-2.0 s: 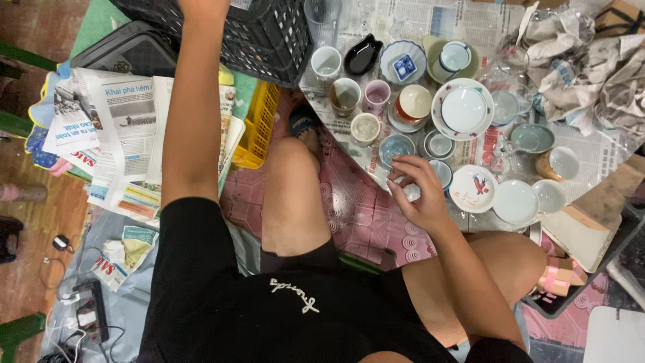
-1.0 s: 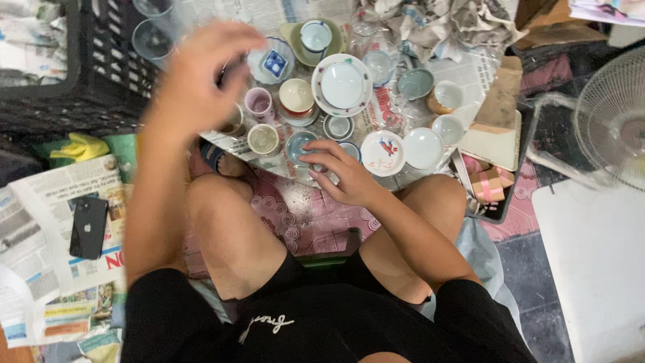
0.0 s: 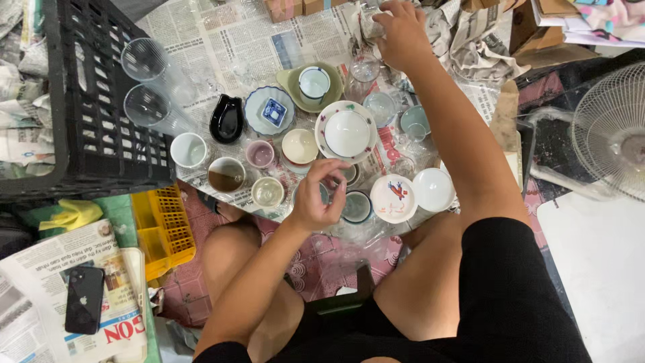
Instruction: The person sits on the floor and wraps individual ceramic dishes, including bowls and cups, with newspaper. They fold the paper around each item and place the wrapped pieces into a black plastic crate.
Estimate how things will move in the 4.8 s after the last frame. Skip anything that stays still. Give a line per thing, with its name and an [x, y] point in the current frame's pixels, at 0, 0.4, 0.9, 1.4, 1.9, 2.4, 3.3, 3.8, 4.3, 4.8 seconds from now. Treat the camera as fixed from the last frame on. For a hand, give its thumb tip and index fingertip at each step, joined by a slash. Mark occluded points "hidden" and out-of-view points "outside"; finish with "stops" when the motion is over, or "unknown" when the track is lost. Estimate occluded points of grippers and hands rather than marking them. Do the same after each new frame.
newspaper piece with red and blue headlines: hidden [383, 24] [381, 27] [352, 103] [310, 211] [326, 179] [294, 186] [270, 186] [239, 181] [217, 182]
small white ceramic dish: hidden hidden hidden hidden hidden [326, 196] [376, 163] [349, 135] [327, 174] [292, 124]
left hand: [343, 184]/[336, 163] [342, 184]/[335, 164] [341, 184]/[337, 165] [335, 180]/[332, 157] [283, 176]/[307, 162] [295, 177]/[314, 171] [250, 164]/[275, 163] [217, 155]/[240, 143] [176, 159]/[202, 140] [145, 170]/[162, 148]
right hand: [381, 41]/[377, 18] [382, 48]/[383, 41] [387, 43]/[381, 41] unknown

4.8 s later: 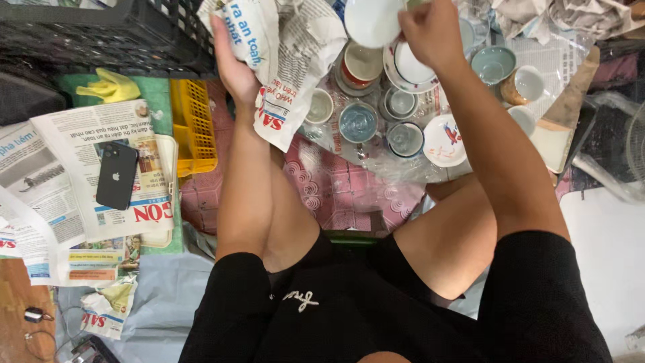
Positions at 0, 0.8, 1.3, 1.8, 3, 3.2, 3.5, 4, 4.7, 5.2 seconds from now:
newspaper piece with red and blue headlines: [279, 61] [303, 44] [344, 30] [432, 111] [421, 107] [413, 131] [417, 128] [428, 130] [415, 113] [383, 86]
small white ceramic dish: [374, 19] [356, 6] [367, 6] [385, 6] stops
left hand: [210, 17]/outside [247, 18]/[270, 4] [303, 28]/[320, 33] [402, 125]/[418, 66] [406, 110]/[408, 98] [399, 103]/[396, 97] [401, 106]/[402, 98] [413, 124]/[408, 99] [407, 153]/[412, 123] [379, 91]/[380, 70]
right hand: [401, 14]/[405, 21] [366, 1]/outside [419, 5]/outside [451, 116]/[474, 87] [467, 112]/[478, 94] [484, 99]/[468, 106] [465, 107]/[470, 90] [485, 96]/[496, 107] [439, 169]/[440, 114] [398, 136]/[400, 123]

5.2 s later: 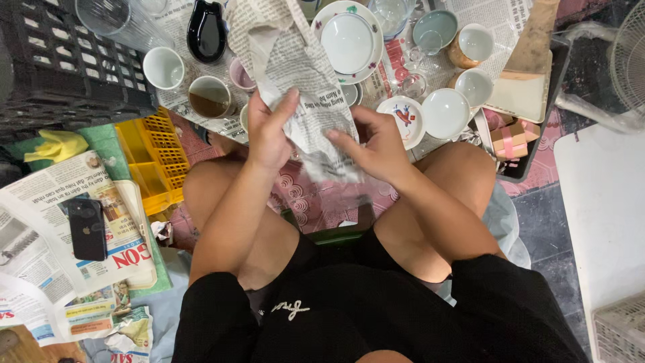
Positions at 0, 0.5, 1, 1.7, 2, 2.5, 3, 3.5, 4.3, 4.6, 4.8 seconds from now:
newspaper piece with red and blue headlines: [300, 91] [322, 98] [332, 130] [337, 113] [331, 106] [332, 116] [334, 98] [335, 106] [322, 118] [328, 125] [333, 131]
left hand: [294, 98]/[293, 76] [314, 104]/[313, 88] [320, 124]/[322, 122] [323, 113]/[323, 97] [309, 104]/[310, 85] [297, 112]/[311, 111] [314, 110]/[308, 76] [308, 115]/[320, 99] [313, 114]/[314, 105] [317, 129]/[319, 121] [326, 135]/[326, 123]
right hand: [331, 136]/[332, 122] [346, 115]/[354, 121] [384, 87]/[344, 90] [350, 104]/[351, 80] [350, 103]/[350, 97] [363, 99]/[345, 84] [350, 106]/[360, 66] [358, 103]/[353, 88] [361, 131]/[339, 116] [347, 127]/[347, 100] [347, 135]/[344, 119]

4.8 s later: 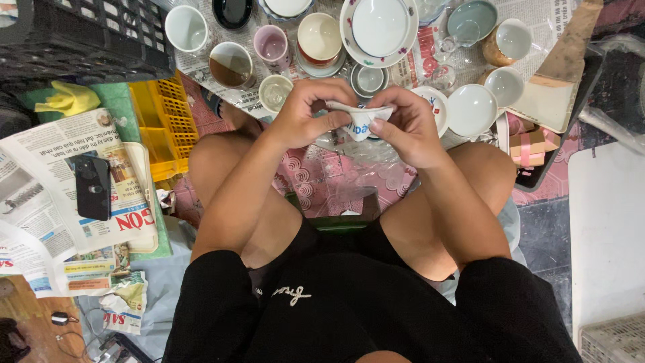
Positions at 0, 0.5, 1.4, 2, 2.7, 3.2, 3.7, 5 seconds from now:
newspaper piece with red and blue headlines: [359, 118] [360, 87] [348, 99] [343, 94] outside outside hidden hidden
left hand: [352, 120]/[352, 108] [355, 106]/[351, 82] [335, 104]/[327, 101] [330, 103]/[339, 86] [323, 101]/[319, 89] [306, 65]/[300, 42] [330, 51]/[323, 28] [346, 78]/[342, 44]
right hand: [372, 124]/[371, 106] [361, 113]/[358, 95] [370, 118]/[369, 102] [355, 102]/[361, 82] outside outside outside outside

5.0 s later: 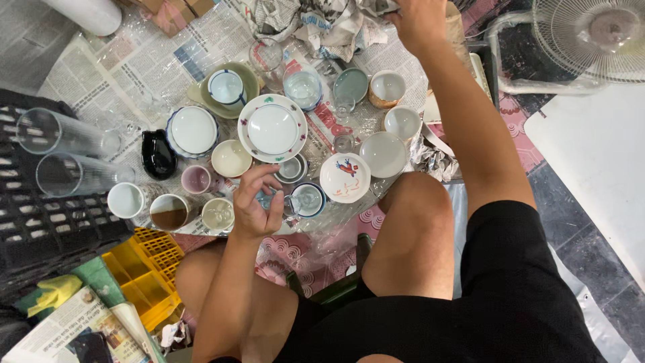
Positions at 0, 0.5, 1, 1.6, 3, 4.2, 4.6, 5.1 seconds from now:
large newspaper sheet with gray advertisement: [385, 8] [364, 17] [241, 176] [279, 170] [241, 180] [238, 135] [262, 139] [268, 142]
cream ceramic mug: hidden hidden hidden hidden [275, 176] hidden [414, 34] [401, 41]
left hand: [281, 190]/[258, 178] [289, 193]/[287, 179] [271, 212]/[275, 173] [266, 218]/[284, 186] [262, 223]/[262, 210] [240, 189]/[246, 176] [253, 187]/[257, 173] [259, 184]/[261, 166]
right hand: [389, 17]/outside [376, 40]/[381, 24] [276, 227]/[275, 221] [282, 237]/[268, 197] [318, 233]/[315, 227] unknown

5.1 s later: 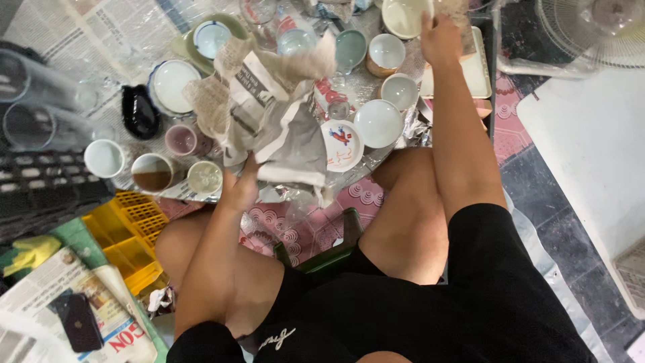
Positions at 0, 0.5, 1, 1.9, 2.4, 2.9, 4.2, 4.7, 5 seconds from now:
large newspaper sheet with gray advertisement: [267, 111] [233, 102] [253, 140] [282, 123] [233, 252] [193, 317] [211, 305] [238, 302] [235, 304]
cream ceramic mug: [406, 15] [386, 21] stops
left hand: [256, 154]/[259, 136] [264, 156]/[263, 142] [215, 176]/[211, 152] [201, 167]/[174, 138] [218, 327]/[202, 304] [241, 308]/[209, 292] [164, 310]/[108, 346] [173, 323]/[170, 324] [172, 335]/[172, 343]
right hand: [428, 14]/[434, 24] [332, 136]/[340, 62] [346, 109]/[341, 88] [375, 50]/[369, 41] [260, 177]/[259, 181] [226, 247]/[214, 217] [224, 246]/[211, 246] [240, 226]/[240, 233] [246, 224]/[252, 234]

